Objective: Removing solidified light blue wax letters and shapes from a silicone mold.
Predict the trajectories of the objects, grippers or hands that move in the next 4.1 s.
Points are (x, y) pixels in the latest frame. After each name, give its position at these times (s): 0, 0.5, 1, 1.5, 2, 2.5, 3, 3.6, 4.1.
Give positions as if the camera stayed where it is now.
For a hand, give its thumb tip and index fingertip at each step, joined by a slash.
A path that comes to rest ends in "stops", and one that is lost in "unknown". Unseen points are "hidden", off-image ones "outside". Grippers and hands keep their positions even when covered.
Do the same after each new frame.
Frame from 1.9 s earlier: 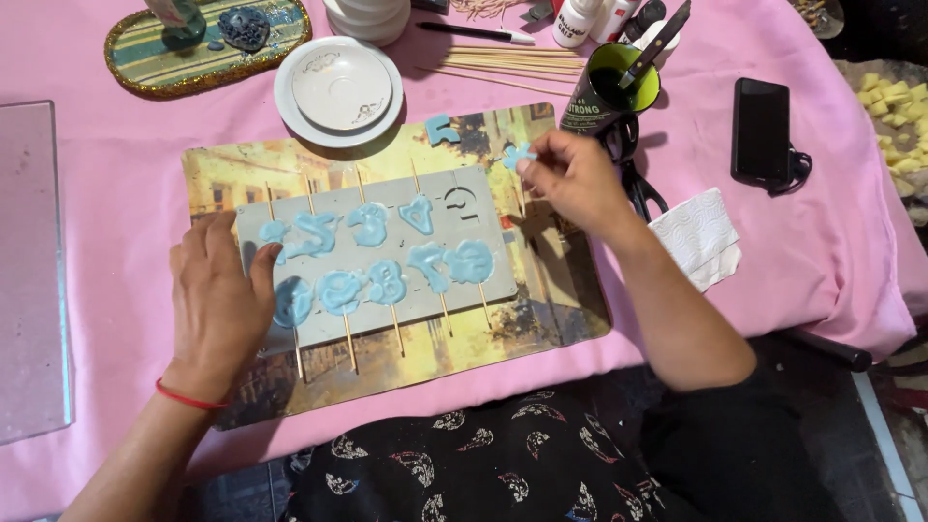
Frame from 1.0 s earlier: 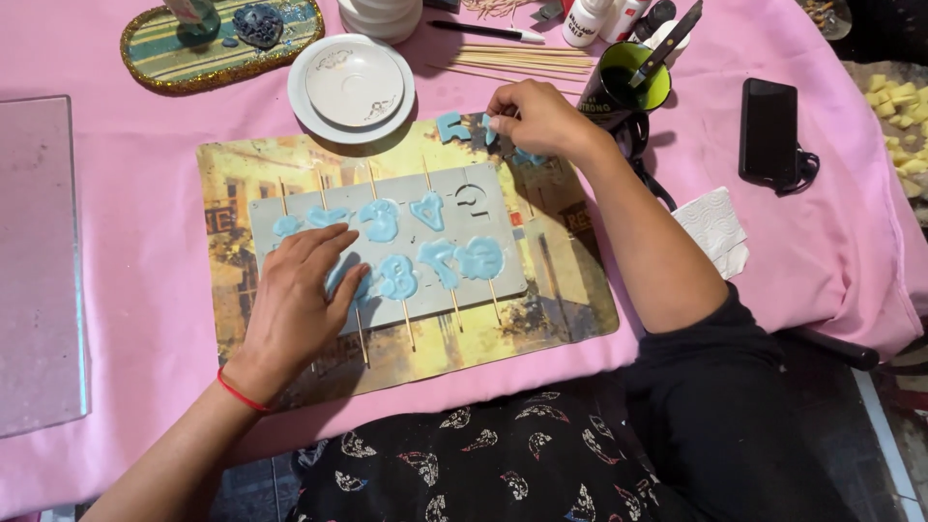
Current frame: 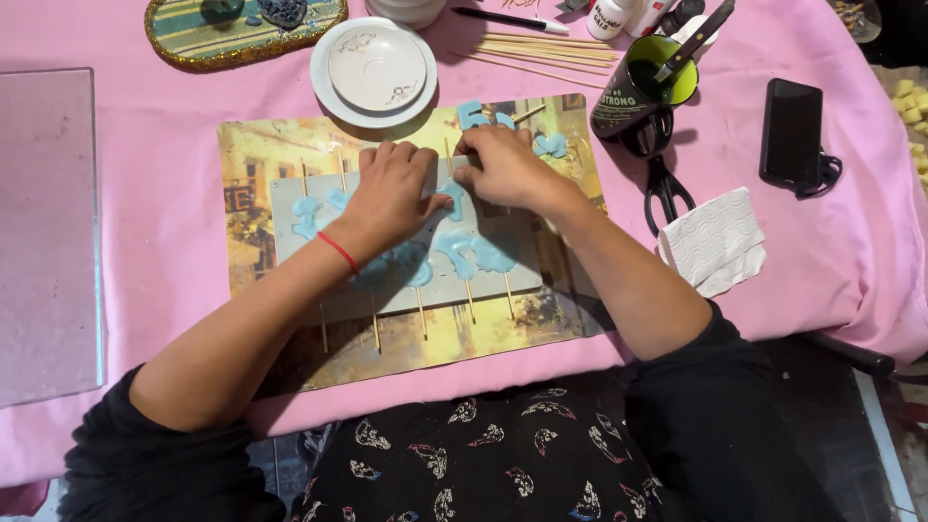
left hand: (445, 206)/(431, 161) (449, 194)/(439, 180) (450, 196)/(439, 185) (453, 195)/(442, 182) (445, 188)/(435, 171) (420, 231)/(425, 195) (424, 225)/(431, 191) (437, 200)/(422, 192) (436, 196)/(419, 186)
right hand: (455, 175)/(465, 163) (458, 185)/(463, 177) (468, 201)/(468, 184) (470, 198)/(467, 175) (463, 217)/(473, 190) (465, 218)/(481, 198) (472, 219)/(485, 203) (462, 231)/(469, 195) (470, 233)/(482, 203)

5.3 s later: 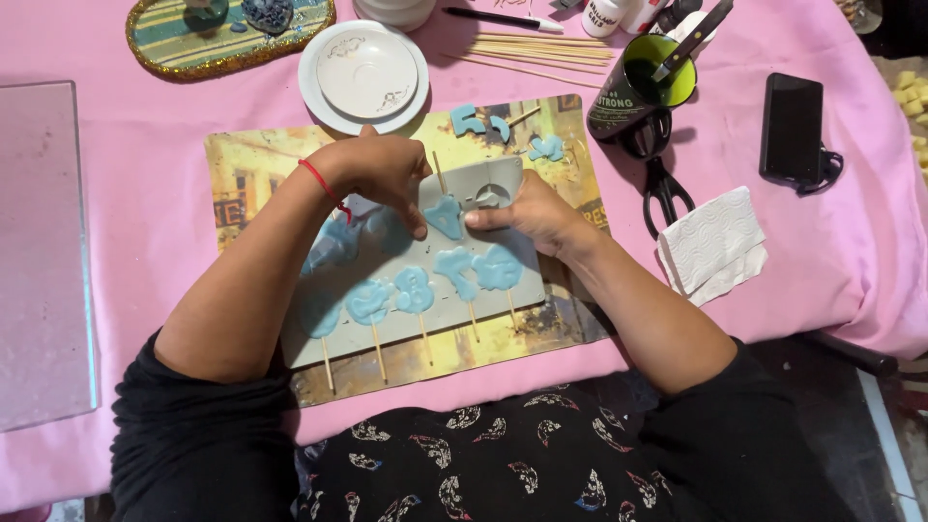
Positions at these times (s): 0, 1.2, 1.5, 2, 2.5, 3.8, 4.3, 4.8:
left hand: (425, 233)/(411, 206) (408, 230)/(415, 208) (410, 232)/(421, 221) (427, 228)/(414, 222) (433, 218)/(407, 213) (408, 241)/(415, 244) (402, 237)/(418, 227) (405, 236)/(423, 226)
right hand: (458, 222)/(465, 195) (452, 235)/(452, 202) (450, 230)/(450, 198) (452, 227)/(453, 198) (456, 225)/(455, 194) (453, 226)/(499, 225) (451, 229)/(453, 211) (451, 255)/(449, 217)

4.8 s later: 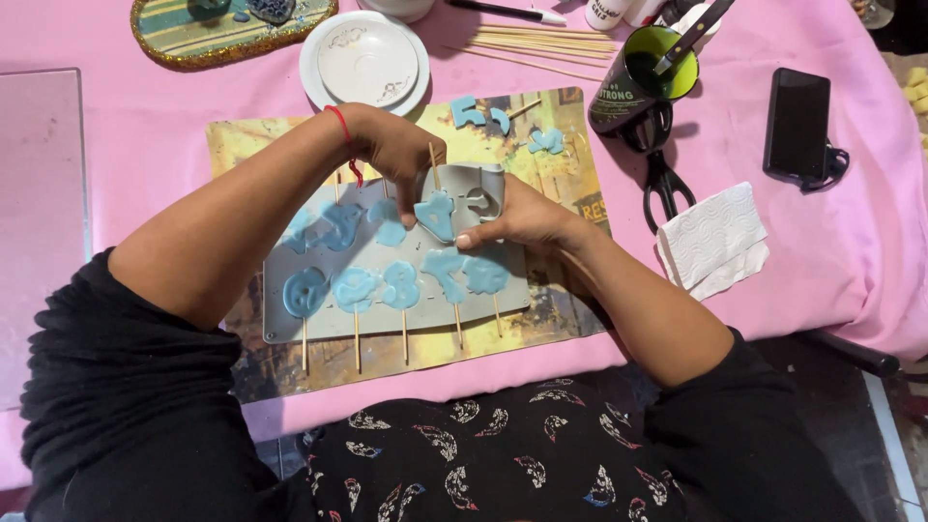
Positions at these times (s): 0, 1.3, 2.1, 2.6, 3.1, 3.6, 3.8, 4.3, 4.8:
left hand: (405, 224)/(423, 214) (411, 232)/(427, 222) (411, 230)/(430, 170) (447, 236)/(429, 189) (450, 234)/(422, 183) (456, 232)/(425, 177) stops
right hand: (452, 243)/(450, 205) (439, 235)/(448, 193) (441, 230)/(445, 190) (442, 221)/(444, 193) (437, 221)/(440, 189) (436, 217)/(439, 193) (437, 219)/(440, 194) (444, 213)/(441, 197) (453, 209)/(440, 191)

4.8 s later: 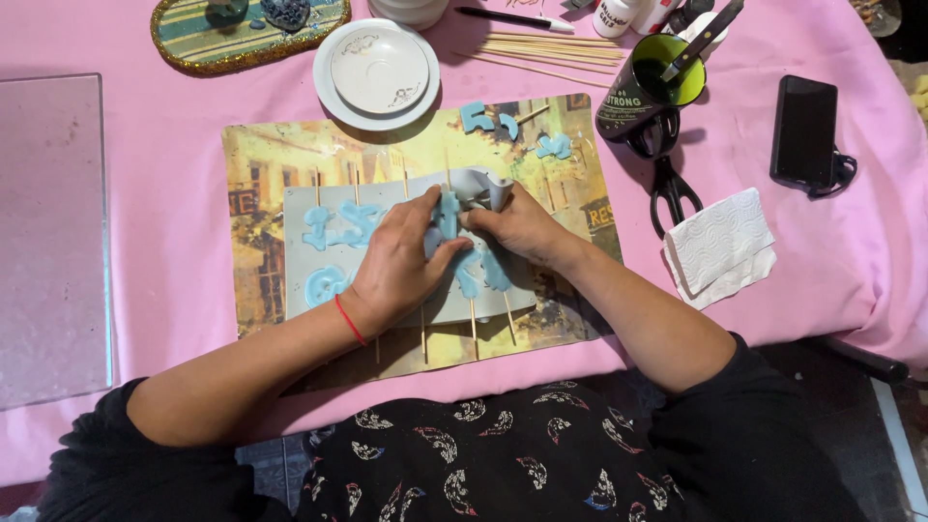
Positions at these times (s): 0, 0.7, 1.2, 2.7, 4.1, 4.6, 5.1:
light blue wax number 4 on a stick: (448, 215) (449, 218) (452, 216) (527, 140) stops
left hand: (466, 241)/(435, 187) (463, 234)/(445, 196) (459, 231)/(444, 198) (537, 155)/(546, 136) (530, 148)/(529, 125) stops
right hand: (462, 220)/(449, 203) (459, 221)/(456, 197) (459, 224)/(457, 197) (551, 148)/(545, 153) (554, 155)/(547, 152) (546, 160)/(542, 160) (560, 159)/(559, 148)

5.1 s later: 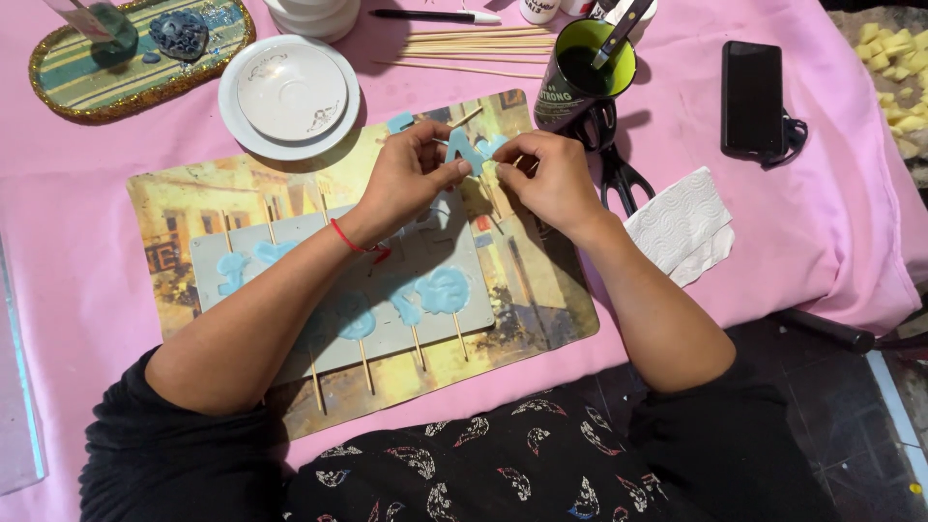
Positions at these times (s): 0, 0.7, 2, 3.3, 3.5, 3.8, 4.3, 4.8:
light blue wax number 4 on a stick: (463, 151) (461, 156) (461, 162) (461, 162) (460, 166) (422, 131) (410, 136) (389, 144)
left hand: (464, 165)/(463, 143) (472, 168)/(467, 155) (469, 161)/(456, 150) (472, 160)/(469, 142) (471, 168)/(470, 149) (435, 134)/(427, 117) (406, 127)/(400, 125) (377, 137)/(376, 131)
right hand: (498, 167)/(495, 157) (484, 162)/(480, 169) (480, 154)/(477, 153) (487, 148)/(481, 158) (482, 158)/(479, 168) (493, 159)/(488, 153) (489, 160)/(486, 154) (462, 160)/(454, 136)

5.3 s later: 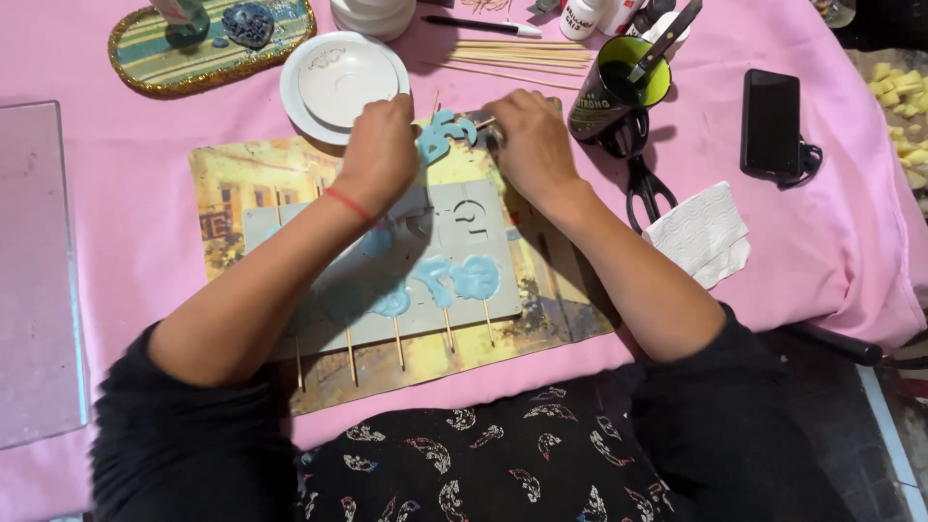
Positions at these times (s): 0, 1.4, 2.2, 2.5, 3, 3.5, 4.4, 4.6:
gray silicone number mold: (381, 268) (398, 275) (408, 282) (407, 275) (406, 269) stops
left hand: (403, 129)/(403, 128) (377, 249)/(380, 227) (381, 243)/(350, 232) (381, 234)/(376, 218) (396, 217)/(385, 199) (376, 217)/(370, 204) (370, 231)/(376, 199) (362, 174)/(341, 136)
right hand: (520, 131)/(485, 110) (407, 218)/(397, 209) (415, 217)/(415, 215) (412, 204)/(410, 205) (426, 281)/(417, 252) (423, 284)/(416, 256) (401, 202)/(405, 203) (402, 204)/(414, 207)

